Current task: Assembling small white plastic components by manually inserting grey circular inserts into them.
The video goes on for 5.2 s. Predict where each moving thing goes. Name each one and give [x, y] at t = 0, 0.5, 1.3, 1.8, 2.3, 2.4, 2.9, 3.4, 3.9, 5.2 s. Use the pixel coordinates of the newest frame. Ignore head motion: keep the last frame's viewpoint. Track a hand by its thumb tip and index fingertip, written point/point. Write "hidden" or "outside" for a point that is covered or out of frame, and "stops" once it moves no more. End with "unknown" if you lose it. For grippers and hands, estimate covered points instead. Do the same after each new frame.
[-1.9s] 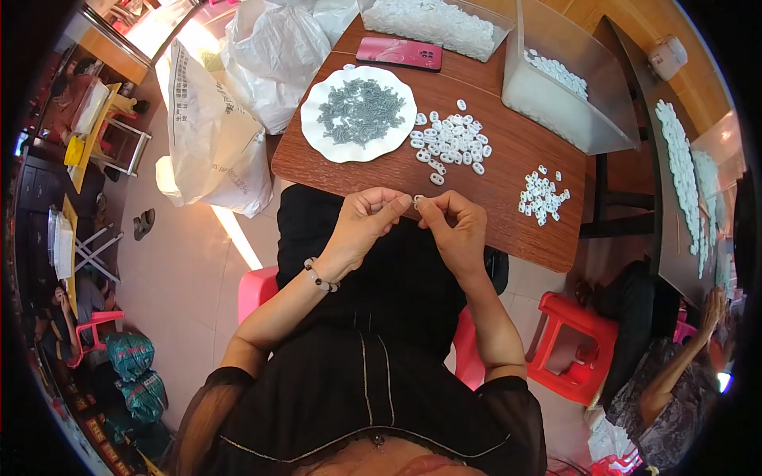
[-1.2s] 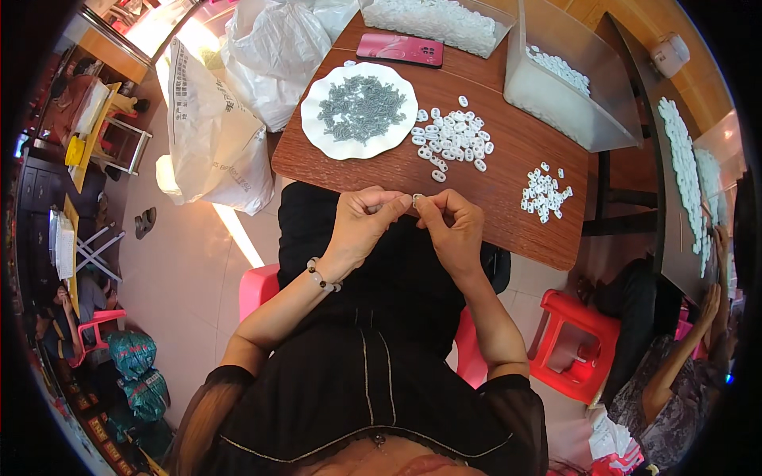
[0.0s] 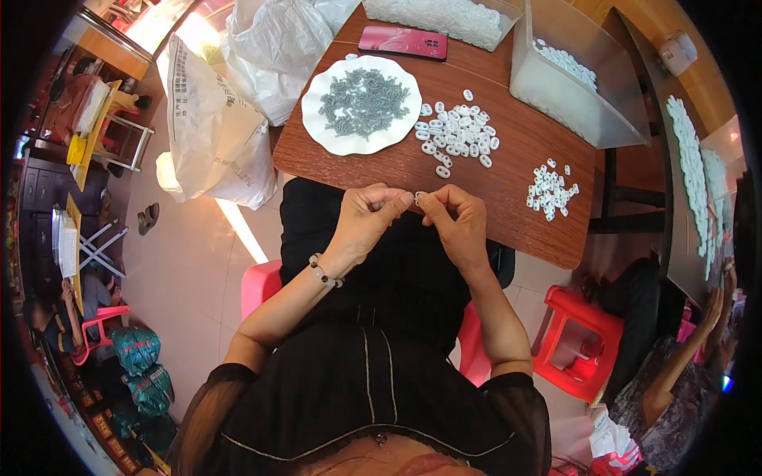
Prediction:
small white plastic insert: [419, 196] [421, 197] [417, 198] [422, 194] [421, 194] [421, 195] [424, 192] [428, 189] [433, 186] [423, 195]

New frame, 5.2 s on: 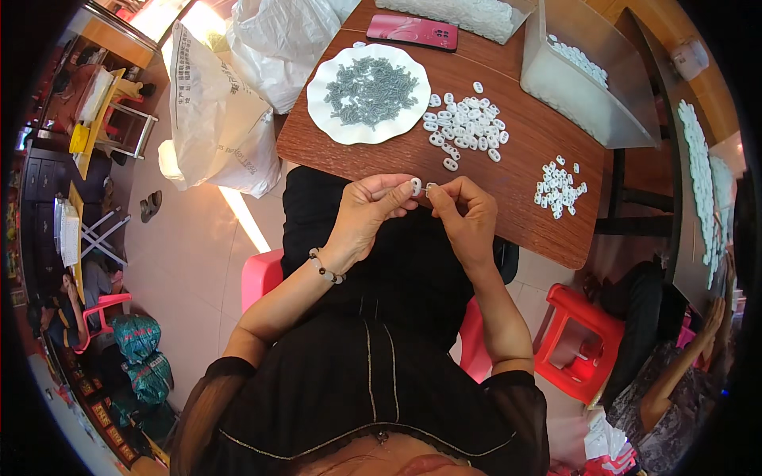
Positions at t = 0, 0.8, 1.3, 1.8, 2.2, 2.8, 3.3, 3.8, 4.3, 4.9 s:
white oval plastic shell: [416, 187] [414, 188] [416, 186] [422, 191] [423, 194] [423, 194] [425, 197] [425, 194] [426, 192] [431, 179]
left hand: [409, 185]/[415, 182] [409, 188]/[414, 183] [406, 186]/[413, 181] [410, 186]/[419, 186] [409, 182]/[419, 189] [413, 186]/[419, 192] [417, 190]/[419, 200] [412, 184]/[422, 205] [418, 187]/[424, 199] [416, 170]/[421, 196]
right hand: [435, 188]/[435, 200] [430, 192]/[433, 201] [424, 194]/[427, 200] [421, 205]/[422, 174] [421, 207]/[419, 180] [418, 211]/[418, 177] [421, 214]/[415, 176] [424, 210]/[419, 183] [425, 207]/[416, 175] [431, 190]/[421, 167]

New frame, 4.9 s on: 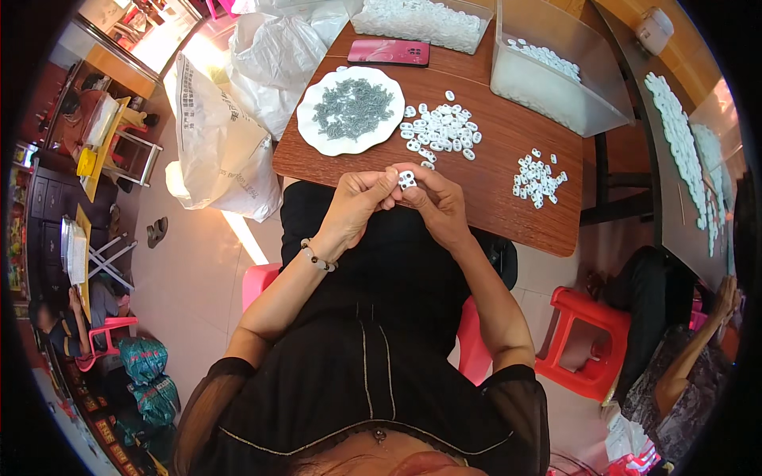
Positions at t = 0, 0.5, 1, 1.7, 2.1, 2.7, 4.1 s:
left hand: [392, 171]/[399, 195] [398, 178]/[401, 194] [401, 184]/[406, 195] [401, 190]/[409, 198] [399, 182]/[408, 200] [395, 180]/[402, 201] [389, 179]/[396, 205]
right hand: [406, 188]/[396, 169] [406, 195]/[396, 166] [407, 198]/[397, 176] [404, 196]/[398, 182] [408, 193]/[401, 173] [403, 194]/[395, 168] [399, 204]/[392, 171]

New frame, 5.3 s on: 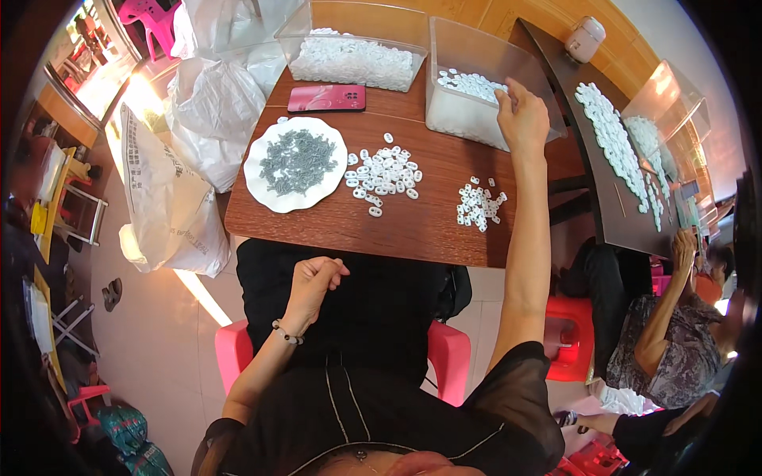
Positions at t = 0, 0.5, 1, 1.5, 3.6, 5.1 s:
small white plastic insert: hidden hidden [375, 199] [378, 218] hidden hidden
left hand: [338, 258]/[346, 271] [356, 264]/[364, 261] [354, 260]/[360, 258] [368, 240]/[371, 233] [304, 162]/[302, 169] [345, 200]/[347, 200]
right hand: [501, 94]/[509, 86] [417, 198]/[420, 194] [386, 205]/[382, 195] [381, 220]/[385, 218] [330, 166]/[328, 165] [361, 204]/[356, 203]

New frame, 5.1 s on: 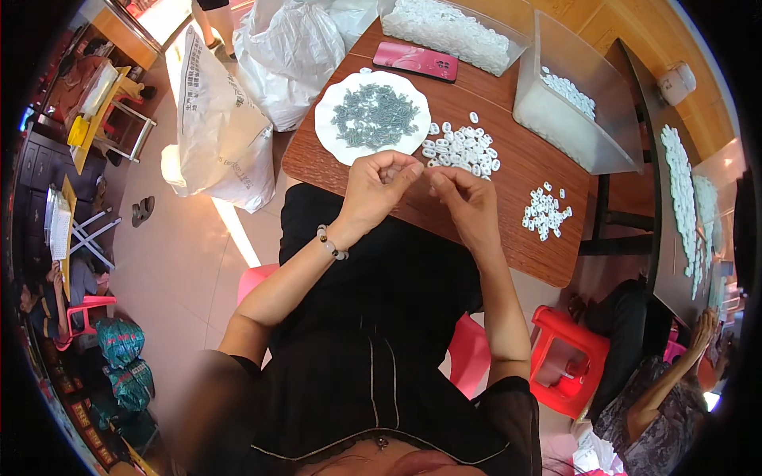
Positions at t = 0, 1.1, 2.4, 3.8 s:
tiny grey metal spring: [426, 165] [446, 212] hidden hidden
left hand: [420, 169]/[421, 170] [442, 208]/[442, 213] [435, 213]/[435, 217] [434, 211]/[437, 216]
right hand: [436, 178]/[430, 175] [456, 216]/[453, 221] [446, 218]/[443, 223] [444, 216]/[439, 222]

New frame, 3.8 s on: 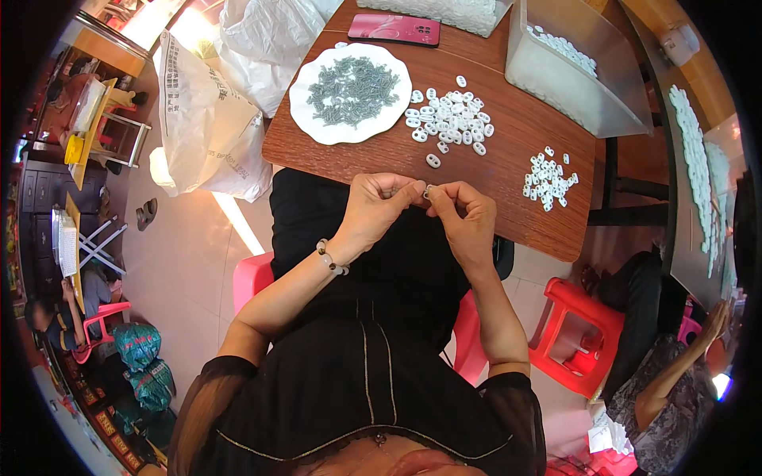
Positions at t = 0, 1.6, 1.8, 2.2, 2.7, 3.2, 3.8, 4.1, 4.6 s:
small white plastic insert: [429, 192] [466, 174] [465, 176] [451, 188] [448, 191] [446, 191] [442, 192] stops
white oval plastic shell: [433, 161] [444, 170] [437, 166] [430, 176] [434, 180] [432, 182] [434, 185] [436, 188] [435, 192]
tiny grey metal spring: hidden [460, 169] [458, 171] [443, 183] [442, 187] hidden hidden hidden hidden
left hand: [423, 185]/[427, 190] [438, 173]/[442, 163] [439, 169]/[438, 166] [423, 172]/[434, 169] [427, 176]/[436, 175] [427, 181]/[435, 175] [430, 184]/[437, 176] [431, 186]/[439, 180] [428, 189]/[436, 183]
right hand: [434, 190]/[431, 197] [474, 175]/[468, 180] [472, 178]/[467, 182] [456, 188]/[455, 196] [452, 190]/[454, 201] [450, 190]/[453, 202] [447, 192]/[451, 202] [445, 192]/[448, 203] [440, 198]/[445, 171]

